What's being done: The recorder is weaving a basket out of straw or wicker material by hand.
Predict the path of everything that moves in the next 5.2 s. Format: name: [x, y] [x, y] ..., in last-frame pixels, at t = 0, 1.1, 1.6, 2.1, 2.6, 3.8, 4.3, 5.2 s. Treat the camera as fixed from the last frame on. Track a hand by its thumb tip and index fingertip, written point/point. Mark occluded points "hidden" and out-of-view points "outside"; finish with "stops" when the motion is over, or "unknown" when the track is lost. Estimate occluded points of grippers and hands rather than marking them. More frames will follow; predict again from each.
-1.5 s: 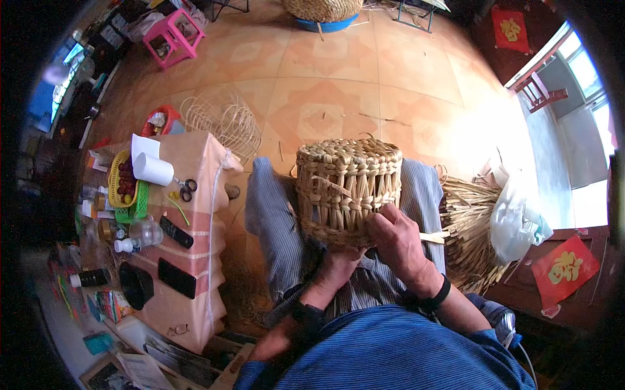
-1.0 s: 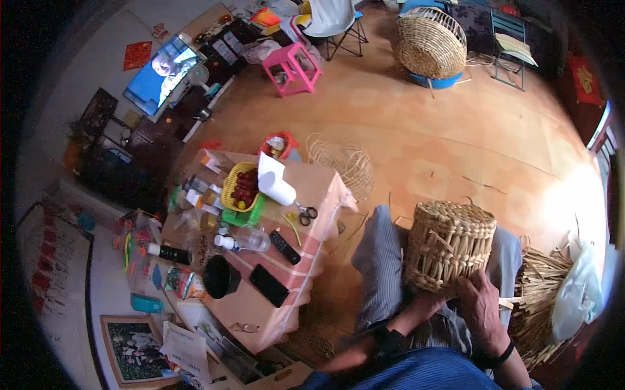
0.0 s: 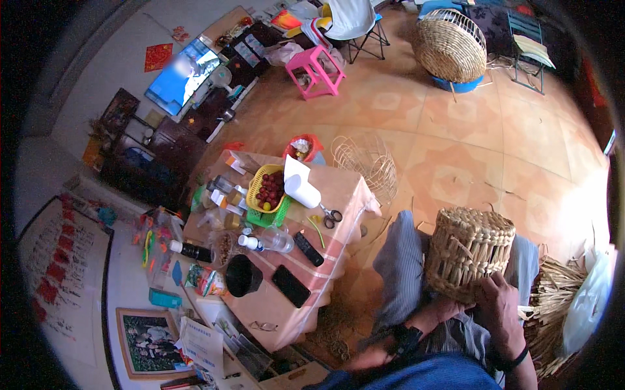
long straw weaving strand: [524, 310] [524, 309] [525, 308] [483, 297] [526, 309] [473, 307] [469, 309] hidden
left hand: [473, 302]/[476, 287] [471, 293]/[471, 271] [465, 302]/[469, 288] [463, 299]/[469, 285] [462, 293]/[467, 279] [445, 306]/[452, 289] [455, 297]/[452, 276] [465, 290]/[466, 280]
right hand: [481, 299]/[485, 294] [477, 291]/[483, 290] [468, 312]/[472, 302] [493, 292]/[495, 293] [488, 292]/[491, 289] [483, 306]/[483, 302] [475, 300]/[481, 293] [479, 294]/[482, 290]

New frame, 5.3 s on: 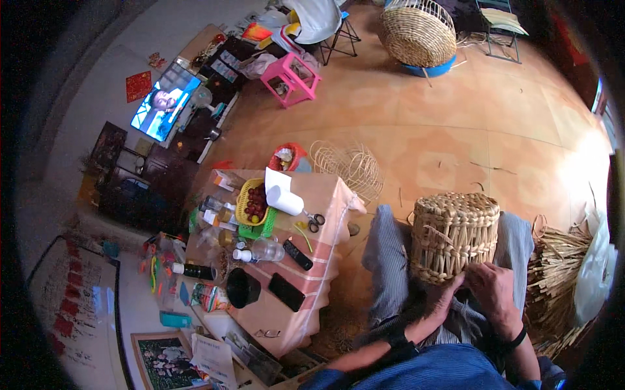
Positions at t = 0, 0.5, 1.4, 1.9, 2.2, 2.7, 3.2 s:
long straw weaving strand: hidden hidden [479, 293] [514, 263] [500, 265] [512, 259] [507, 257]
left hand: [458, 276]/[461, 265] [463, 274]/[459, 264] [459, 275]/[463, 272] [454, 278]/[447, 263] [451, 279]/[440, 261] [457, 286]/[458, 261] [461, 288]/[461, 281]
right hand: [471, 278]/[473, 273] [472, 276]/[476, 274] [496, 296]/[503, 278] [583, 257]/[582, 248] [506, 278]/[508, 268] [468, 289]/[470, 270] [473, 287]/[469, 277]

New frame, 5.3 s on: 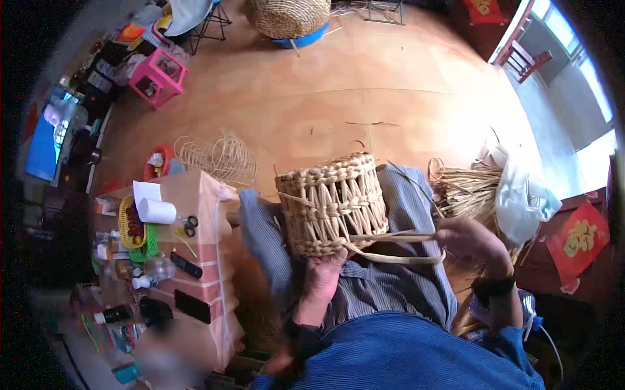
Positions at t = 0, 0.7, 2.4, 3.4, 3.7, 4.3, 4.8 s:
long straw weaving strand: [398, 237] [395, 233] [427, 221] [420, 215] [434, 223] hidden hidden
left hand: [341, 250]/[336, 231] [342, 250]/[336, 231] [359, 230]/[345, 216] [359, 235]/[355, 217] [359, 236]/[357, 219] [354, 231]/[348, 217] [354, 232]/[351, 215]
right hand: [437, 240]/[437, 245] [354, 266]/[364, 256] [368, 221]/[366, 210] [363, 226]/[366, 217] [372, 229]/[373, 219] [371, 226]/[373, 222] [370, 221]/[375, 221]

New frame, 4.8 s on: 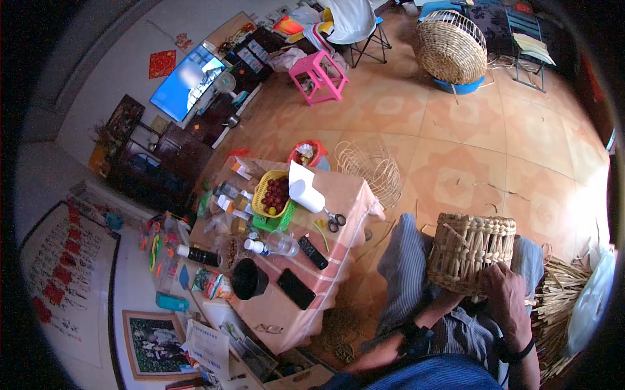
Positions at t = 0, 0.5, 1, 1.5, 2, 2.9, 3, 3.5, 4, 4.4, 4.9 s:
small woven straw basket: [472, 253] [472, 253] [469, 253] [462, 255] [459, 252] [467, 254] [472, 253] [470, 251] [465, 255] [469, 254] [470, 255]
long straw weaving strand: hidden hidden hidden [502, 292] [484, 299] [514, 288] [514, 295] [489, 289] [482, 311] [481, 300] [521, 304]
left hand: [470, 285]/[471, 270] [469, 284]/[472, 271] [456, 285]/[461, 273] [444, 290]/[448, 278] [446, 296]/[452, 278] [460, 306]/[463, 278] [460, 305]/[464, 274] [469, 282]/[462, 264] [443, 299]/[441, 281] [454, 295]/[450, 270] [452, 294]/[460, 272]
right hand: [491, 279]/[494, 280] [492, 278]/[497, 279] [490, 280]/[495, 279] [508, 280]/[508, 275] [485, 284]/[488, 281] [560, 290]/[561, 285] [571, 299]/[571, 302] [493, 297]/[499, 287] [492, 320]/[493, 311] [499, 306]/[503, 304] [483, 316]/[490, 307]

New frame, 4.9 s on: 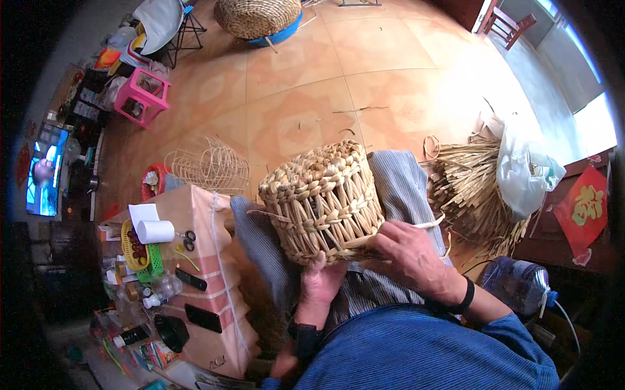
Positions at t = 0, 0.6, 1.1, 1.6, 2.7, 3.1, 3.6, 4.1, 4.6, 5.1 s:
small woven straw basket: [322, 202] [321, 202] [321, 201] [328, 199] [333, 197] [333, 198] [337, 196] stops
long straw weaving strand: [415, 226] [411, 231] [428, 229] [424, 232] [435, 226] [429, 227] hidden hidden hidden [352, 254]
left hand: [321, 254]/[326, 222] [339, 252]/[328, 229] [351, 247]/[335, 226] [354, 241]/[351, 227] [364, 240]/[358, 221] [364, 240]/[359, 222] [364, 241]/[359, 223] [355, 240]/[353, 224] [354, 240]/[352, 223] [357, 234]/[355, 216]
right hand: [372, 261]/[374, 247] [368, 263]/[367, 252] [362, 238]/[363, 227] [366, 239]/[361, 232] [374, 234]/[373, 226] [365, 232]/[366, 227] [371, 232]/[373, 229] [363, 265]/[360, 257] [354, 257]/[352, 256] [357, 240]/[365, 247]

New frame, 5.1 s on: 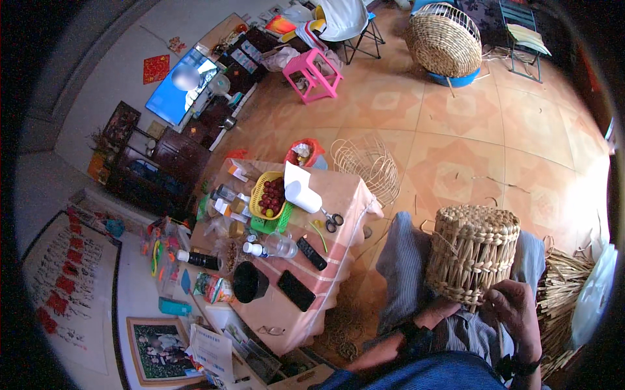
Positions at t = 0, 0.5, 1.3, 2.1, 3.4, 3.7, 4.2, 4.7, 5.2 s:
long straw weaving strand: [478, 301] [486, 298] [484, 305] [529, 330] [485, 304] [503, 312] [535, 326] [480, 304] [493, 316]
left hand: [471, 292]/[475, 276] [472, 301]/[479, 283] [449, 300]/[453, 282] [471, 291]/[468, 277] [476, 289]/[475, 277] [473, 290]/[473, 281] [466, 306]/[468, 291] [463, 297]/[459, 276] [474, 292]/[474, 281]
right hand: [491, 291]/[488, 301] [507, 286]/[500, 293] [485, 317]/[490, 305] [481, 296]/[488, 284] [486, 296]/[492, 288] [484, 298]/[489, 288] [484, 302]/[490, 295] [479, 321]/[483, 319] [487, 357]/[495, 352]

